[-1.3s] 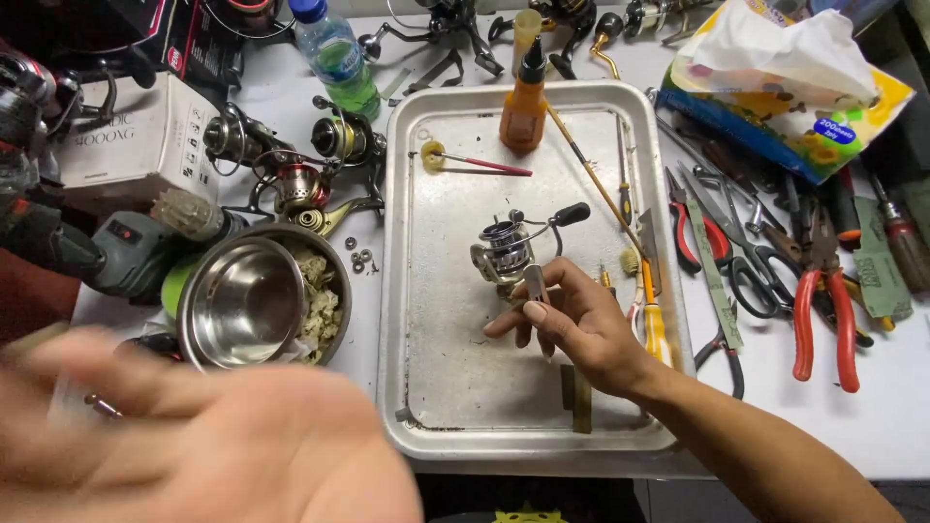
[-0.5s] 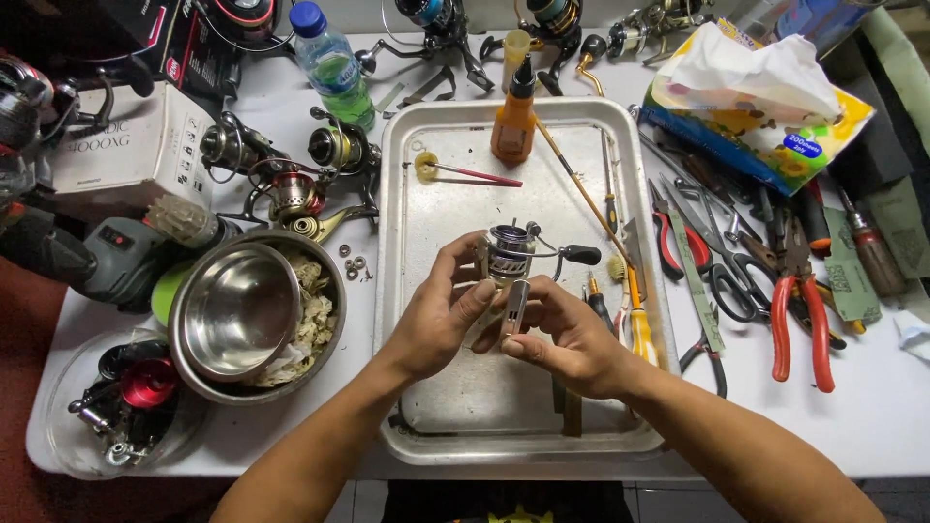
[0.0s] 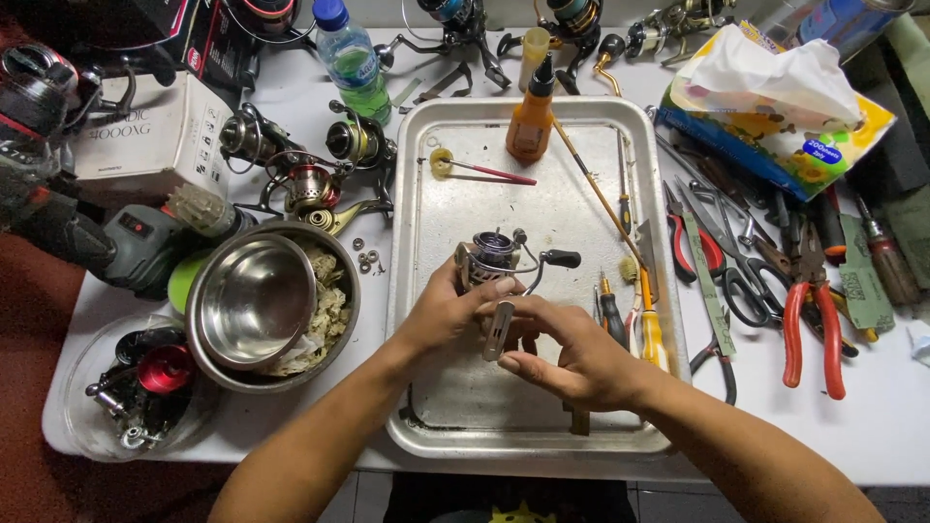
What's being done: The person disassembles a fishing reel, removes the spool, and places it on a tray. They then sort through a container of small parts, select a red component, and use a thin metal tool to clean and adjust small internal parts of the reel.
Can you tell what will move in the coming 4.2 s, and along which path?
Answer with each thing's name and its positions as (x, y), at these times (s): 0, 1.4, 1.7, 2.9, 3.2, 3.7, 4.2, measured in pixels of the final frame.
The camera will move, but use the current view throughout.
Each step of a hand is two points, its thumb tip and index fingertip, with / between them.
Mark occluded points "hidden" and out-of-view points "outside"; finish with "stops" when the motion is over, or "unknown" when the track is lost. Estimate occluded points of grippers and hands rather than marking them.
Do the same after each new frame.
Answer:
silver fishing reel body: (488, 293) (484, 294) (489, 297) (500, 292) (494, 289) (522, 315) (484, 285)
purple and silver spool: (493, 254) (509, 270) (517, 275) (562, 205) stops
crank handle with black knob: (546, 264) (551, 282) (558, 274) (504, 233) (497, 238) (522, 236) (530, 302)
left hand: (516, 284)/(509, 259) (503, 306)/(504, 258) (501, 313)/(505, 259) (513, 309)/(505, 266) (506, 300)/(501, 257) (496, 320)/(517, 270) (463, 286)/(516, 244)
right hand: (501, 355)/(482, 313) (535, 307)/(526, 249) (550, 304)/(531, 252) (560, 221)/(563, 183) (559, 229)/(562, 177) (551, 284)/(524, 238) (538, 287)/(533, 276)

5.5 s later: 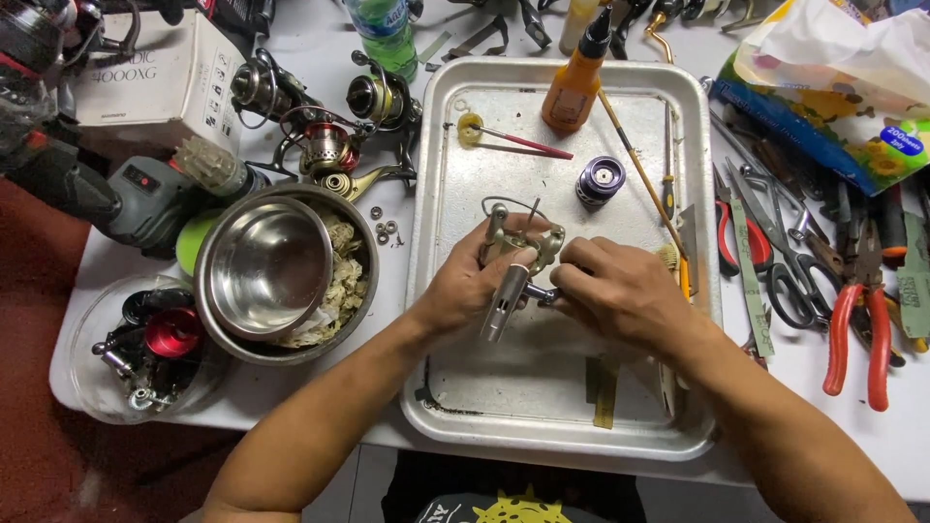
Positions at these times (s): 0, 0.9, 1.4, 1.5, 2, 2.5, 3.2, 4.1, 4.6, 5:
silver fishing reel body: (514, 259) (495, 241) (504, 250) (493, 242) (478, 239) (486, 238) (492, 256) (492, 247) (505, 256) (506, 258)
crank handle with black knob: (546, 295) (559, 274) (584, 253) (576, 271) (557, 264) (548, 289) (550, 290) (564, 270) (569, 266) (561, 283)
left hand: (529, 255)/(544, 220) (514, 235)/(517, 201) (504, 245)/(519, 219) (500, 241)/(516, 215) (461, 216)/(488, 196) (475, 218)/(496, 192) (486, 215)/(503, 207) (491, 202)/(509, 194) (498, 207)/(519, 205) (495, 199)/(521, 210)
right hand: (550, 298)/(567, 287) (554, 287)/(573, 273) (596, 269)/(592, 236) (591, 296)/(590, 274) (580, 250)/(593, 302) (577, 294)/(582, 316) (570, 315)/(570, 318) (580, 292)/(594, 307) (593, 282)/(593, 292) (583, 300)/(596, 312)

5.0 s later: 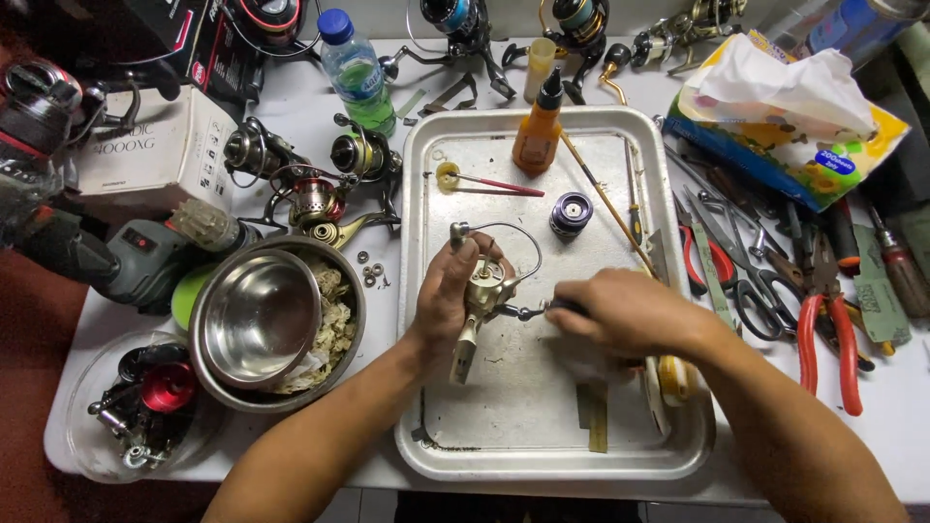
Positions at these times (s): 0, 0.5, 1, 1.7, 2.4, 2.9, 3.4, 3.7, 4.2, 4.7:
silver fishing reel body: (482, 291) (484, 290) (474, 282) (480, 308) (505, 315) (496, 268) (493, 267) (528, 211) (632, 140) (622, 143)
crank handle with black knob: (538, 311) (541, 307) (539, 297) (566, 250) (577, 261) (577, 279) stops
left hand: (468, 238)/(494, 246) (466, 243)/(497, 252) (451, 236)/(483, 247) (453, 258)/(494, 274) (486, 348)/(513, 287) (507, 261)/(481, 243) (515, 328)/(459, 252) (473, 364)/(447, 284) (62, 475)/(92, 478) (50, 454)/(8, 476)
right hand: (559, 326)/(574, 336) (565, 317)/(586, 332) (567, 313)/(576, 318) (589, 266)/(592, 280) (598, 285)/(606, 245) (530, 320)/(538, 296) (538, 290)/(552, 284) (574, 251)/(590, 260) (646, 179)/(673, 187) (631, 180)/(662, 173)

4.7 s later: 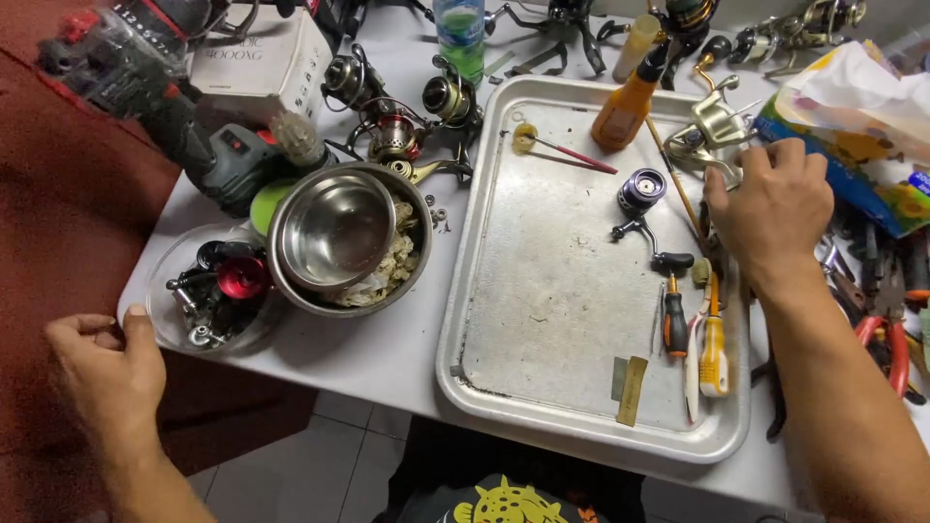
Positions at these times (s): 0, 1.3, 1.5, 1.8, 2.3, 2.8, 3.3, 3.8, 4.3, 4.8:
clear plastic tub of small reel parts: (215, 289) (349, 299) (536, 264) (583, 217) (570, 211) (571, 216) (569, 218) (575, 224) (577, 226) (575, 241)
red metal spool: (243, 276) (385, 305) (564, 276) (606, 230) (596, 223) (595, 227) (593, 228) (595, 237) (597, 239) (593, 255)
left hand: (135, 312)/(99, 322) (244, 288)/(265, 256) (454, 234)/(459, 218) (523, 200)/(524, 182) (511, 213)/(515, 164) (508, 215)/(513, 163) (507, 217)/(512, 167) (505, 227)/(518, 169) (510, 227)/(520, 169) (506, 233)/(522, 188)
right hand: (711, 169)/(745, 167) (723, 196)/(745, 183) (676, 208)/(676, 193) (646, 207)/(645, 171) (618, 222)/(627, 161) (625, 236)/(624, 181) (621, 236)/(615, 203) (614, 229)/(619, 210) (617, 227)/(621, 212) (603, 245)/(602, 228)

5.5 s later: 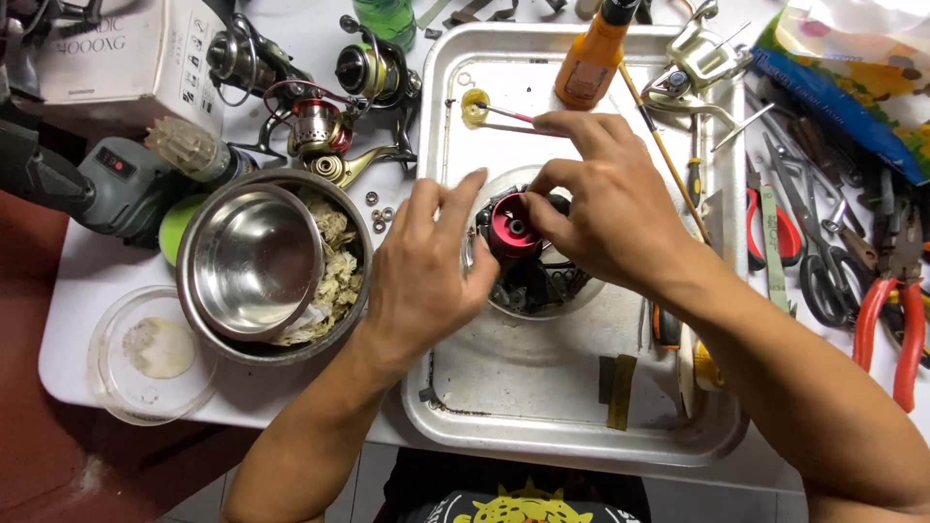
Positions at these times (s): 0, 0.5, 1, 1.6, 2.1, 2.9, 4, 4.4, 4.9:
red metal spool: (514, 225) (485, 207) (445, 189) (440, 192) (438, 194) (436, 195) (456, 199) (459, 200) (451, 203)
left hand: (479, 240)/(478, 177) (509, 246)/(484, 167) (456, 214)/(436, 141) (453, 219)/(431, 145) (454, 221)/(429, 147) (452, 223)/(428, 148) (473, 231)/(454, 157) (476, 231)/(454, 157) (469, 236)/(446, 161)
right hand: (523, 203)/(542, 204) (570, 192)/(567, 166) (538, 272)/(506, 251) (550, 238)/(546, 227) (526, 238)/(514, 217) (593, 234)/(600, 222) (577, 211)/(537, 192) (522, 218)/(509, 211) (568, 219)/(577, 232)

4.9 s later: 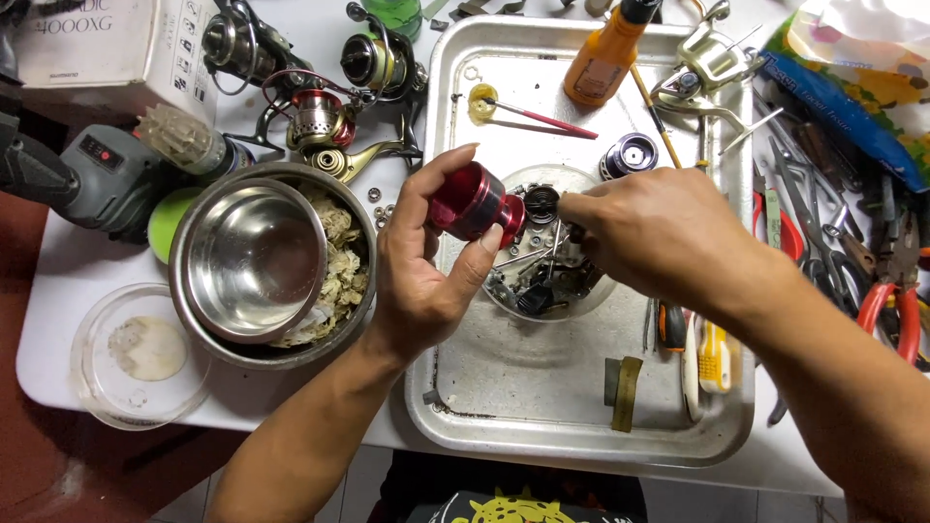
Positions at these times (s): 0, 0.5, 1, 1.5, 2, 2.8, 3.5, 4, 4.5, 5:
left hand: (493, 240)/(470, 161) (493, 237)/(467, 155) (492, 237)/(466, 155) (487, 235)/(458, 153) (489, 235)/(458, 156) (488, 232)/(458, 153) (494, 231)/(463, 153) (493, 235)/(461, 155) (497, 227)/(474, 153) (500, 222)/(483, 159)
right hand: (583, 221)/(591, 235) (537, 233)/(537, 226) (591, 248)/(549, 221) (538, 219)/(570, 205) (564, 265)/(544, 232) (577, 231)/(540, 224) (579, 257)/(536, 225) (547, 288)/(518, 289) (553, 242)/(564, 233) (512, 266)/(527, 221)

